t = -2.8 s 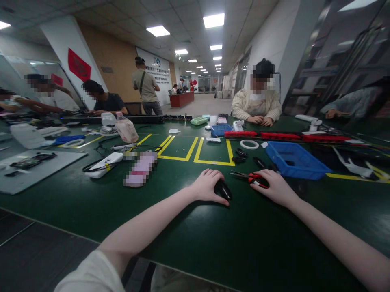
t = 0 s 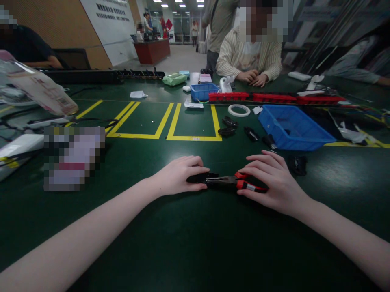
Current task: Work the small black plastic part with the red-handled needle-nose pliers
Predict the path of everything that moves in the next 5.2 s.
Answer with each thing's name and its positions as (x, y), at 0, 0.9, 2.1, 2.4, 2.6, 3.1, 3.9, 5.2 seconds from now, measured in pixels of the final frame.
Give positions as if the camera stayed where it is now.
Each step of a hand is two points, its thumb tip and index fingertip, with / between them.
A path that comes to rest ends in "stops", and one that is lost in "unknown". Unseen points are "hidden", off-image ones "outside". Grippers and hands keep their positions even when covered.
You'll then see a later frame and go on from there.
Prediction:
red-handled needle-nose pliers: (240, 182) (241, 181) (242, 180) (240, 181) (240, 180) (240, 180) (244, 166) (253, 161)
left hand: (204, 187)/(210, 172) (204, 187)/(210, 172) (204, 187)/(210, 173) (205, 188)/(210, 173) (206, 188)/(210, 173) (206, 188)/(210, 174) (207, 200)/(211, 163) (207, 206)/(220, 167)
right hand: (241, 189)/(240, 174) (242, 189)/(241, 171) (243, 187)/(241, 172) (240, 189)/(239, 173) (240, 188)/(238, 173) (240, 189)/(238, 174) (243, 174)/(243, 156) (259, 172)/(286, 128)

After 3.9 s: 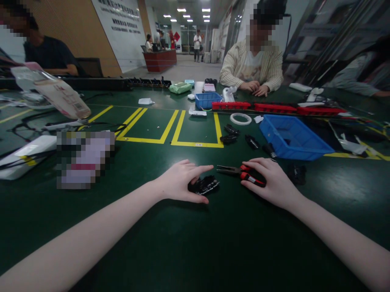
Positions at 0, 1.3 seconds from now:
red-handled needle-nose pliers: (244, 173) (252, 168)
left hand: (208, 204)/(213, 169) (208, 209)/(221, 172)
right hand: (244, 181)/(244, 163) (258, 179)/(283, 138)

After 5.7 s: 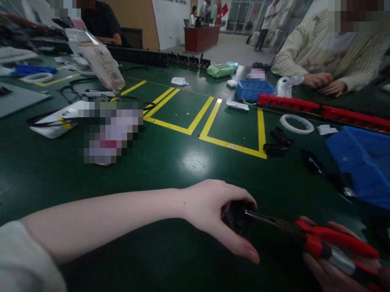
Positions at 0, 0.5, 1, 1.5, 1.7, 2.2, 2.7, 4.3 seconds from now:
small black plastic part: (238, 217) (236, 214) (238, 216) (236, 214) (236, 215) (236, 215) (243, 221) (245, 226)
left hand: (256, 272)/(258, 215) (259, 257)/(250, 220) (250, 267)/(258, 214) (258, 264)/(256, 220) (250, 263)/(262, 210) (246, 263)/(265, 207) (277, 280)/(266, 224) (269, 286)/(268, 203)

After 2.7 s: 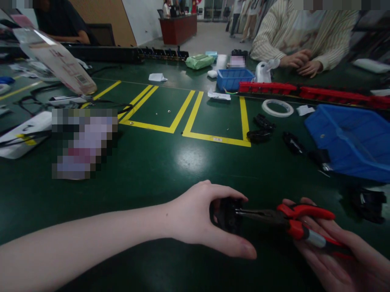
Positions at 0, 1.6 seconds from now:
left hand: (259, 268)/(251, 213) (254, 273)/(252, 191)
right hand: (314, 227)/(312, 213) (315, 228)/(310, 202)

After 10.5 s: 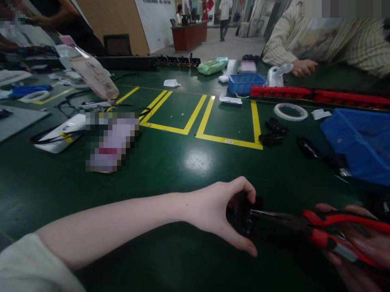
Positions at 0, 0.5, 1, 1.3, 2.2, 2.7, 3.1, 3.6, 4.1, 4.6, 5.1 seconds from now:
red-handled needle-nose pliers: hidden hidden hidden (315, 227) (317, 229) (334, 227) (339, 214) (311, 209) (289, 204) (311, 205) (342, 242)
small black plastic part: (243, 214) (243, 219) (245, 219) (245, 216) (251, 216) (251, 207) (253, 196) (254, 198) (252, 197) (254, 197) (253, 193)
left hand: (255, 265)/(256, 206) (255, 268)/(243, 216) (253, 266)/(246, 217) (250, 258)/(249, 216) (259, 254)/(276, 219) (261, 240)/(268, 209) (255, 194)/(265, 197) (249, 191)/(259, 198) (247, 189)/(256, 199) (249, 190)/(255, 200) (247, 186)/(261, 186)

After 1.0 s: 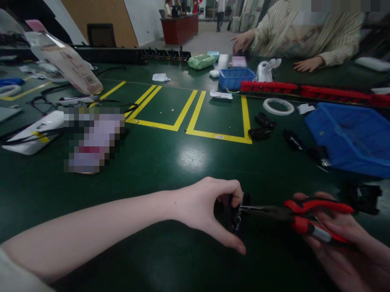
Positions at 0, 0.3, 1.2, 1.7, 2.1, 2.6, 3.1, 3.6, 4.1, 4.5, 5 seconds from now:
red-handled needle-nose pliers: hidden (298, 214) (300, 217) (315, 213) (319, 201) (294, 198) (275, 195) (295, 195) (321, 227) (308, 219) (279, 202)
small black plastic part: (232, 213) (233, 209) (238, 208) (238, 200) (239, 189) (240, 191) (239, 190) (241, 190) (240, 187) (234, 178) (234, 184)
left hand: (240, 257)/(233, 211) (237, 249)/(236, 209) (244, 245)/(261, 210) (246, 231)/(254, 201) (241, 187)/(251, 190) (236, 184)/(246, 191) (234, 182)/(243, 192) (236, 183)/(242, 193) (234, 179)/(248, 179) (231, 172)/(240, 163) (232, 175)/(243, 167)

